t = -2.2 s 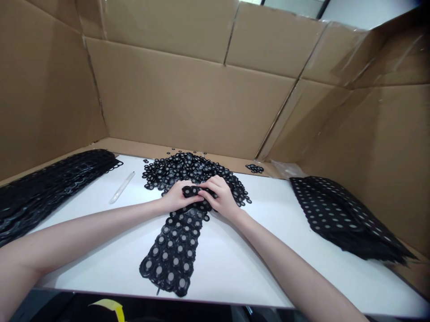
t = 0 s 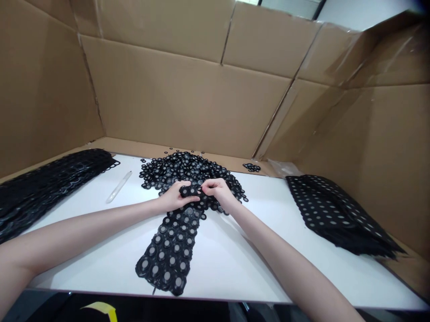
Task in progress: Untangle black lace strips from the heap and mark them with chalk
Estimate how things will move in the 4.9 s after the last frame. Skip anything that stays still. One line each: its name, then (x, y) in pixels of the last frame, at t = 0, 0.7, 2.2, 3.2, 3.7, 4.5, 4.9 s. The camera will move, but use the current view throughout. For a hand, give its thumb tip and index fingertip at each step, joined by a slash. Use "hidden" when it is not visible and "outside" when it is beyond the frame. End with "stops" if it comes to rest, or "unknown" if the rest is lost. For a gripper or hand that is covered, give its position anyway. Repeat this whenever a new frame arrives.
left hand: (201, 199)/(192, 198) (201, 202)/(197, 199) (202, 198)/(193, 202) (200, 192)/(201, 187) (198, 190)/(197, 183) (195, 182)/(191, 186) (196, 183)/(192, 188)
right hand: (204, 190)/(204, 193) (200, 188)/(200, 187) (205, 182)/(199, 187) (198, 153)/(192, 152) (186, 170)/(188, 174) (187, 175)/(188, 176) (189, 175)/(184, 174)

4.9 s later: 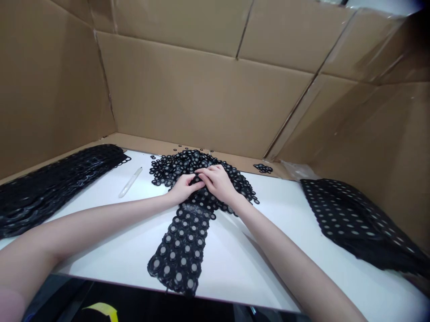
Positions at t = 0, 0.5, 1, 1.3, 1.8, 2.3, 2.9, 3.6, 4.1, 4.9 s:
left hand: (206, 183)/(201, 187) (205, 183)/(193, 189) (205, 183)/(191, 188) (206, 183)/(191, 188) (205, 183)/(191, 189) (206, 182)/(199, 188) (206, 184)/(197, 190) (204, 178)/(198, 188) (202, 180)/(194, 188) (207, 184)/(202, 189)
right hand: (200, 175)/(194, 172) (200, 174)/(205, 185) (201, 174)/(211, 183) (200, 174)/(210, 183) (199, 173)/(206, 185) (201, 175)/(195, 176) (204, 171)/(197, 177) (200, 173)/(206, 183) (200, 172)/(209, 182) (207, 167)/(209, 177)

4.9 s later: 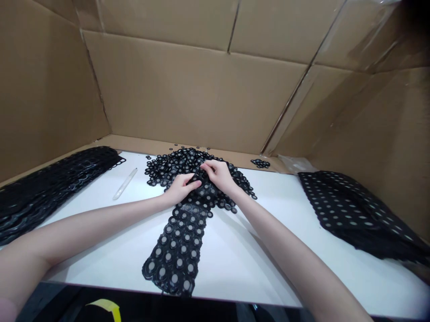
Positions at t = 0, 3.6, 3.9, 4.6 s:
left hand: (202, 182)/(198, 187) (202, 185)/(203, 179) stops

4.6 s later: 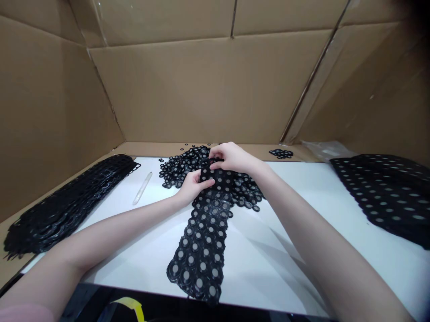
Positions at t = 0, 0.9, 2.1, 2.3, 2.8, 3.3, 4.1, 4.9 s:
left hand: (217, 182)/(214, 176) (216, 180)/(213, 183) (212, 175)/(211, 182) (213, 175)/(207, 184) (211, 175)/(204, 183) (211, 175)/(203, 183) (215, 178)/(210, 182) (215, 179)/(211, 180)
right hand: (212, 167)/(215, 163) (207, 173)/(217, 176) (211, 172)/(215, 178) (213, 173)/(210, 172) (210, 173)/(212, 178) (222, 156)/(217, 158) (214, 174)/(214, 175) (213, 168)/(212, 166)

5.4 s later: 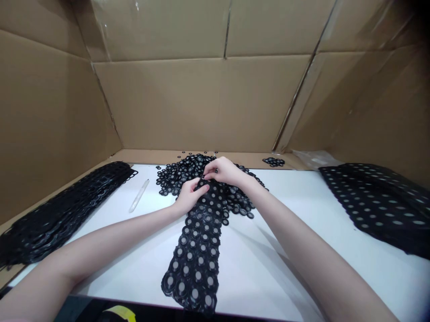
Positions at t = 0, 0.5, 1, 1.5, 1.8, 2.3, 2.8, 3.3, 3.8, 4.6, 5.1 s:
black perforated lace strip: (200, 237) (199, 237) (199, 241) (198, 239) (200, 239) (199, 240) (198, 240) (196, 236) (195, 230) (196, 235) (195, 233)
left hand: (211, 186)/(209, 187) (210, 187)/(207, 190) (209, 188)/(207, 192) (210, 187)/(211, 184) (209, 186)/(211, 185) (209, 185)/(208, 187) (210, 186)/(212, 185) (205, 184)/(198, 163) (200, 181)/(202, 169) (207, 188)/(213, 184) (206, 189)/(212, 187)
right hand: (206, 177)/(206, 179) (213, 168)/(211, 169) (225, 155)/(222, 156) (211, 159)/(208, 161) (200, 166)/(201, 174) (199, 180)/(200, 186) (198, 168)/(191, 177) (218, 157)/(216, 169) (204, 187)/(210, 183) (204, 191)/(214, 196) (205, 192)/(211, 197)

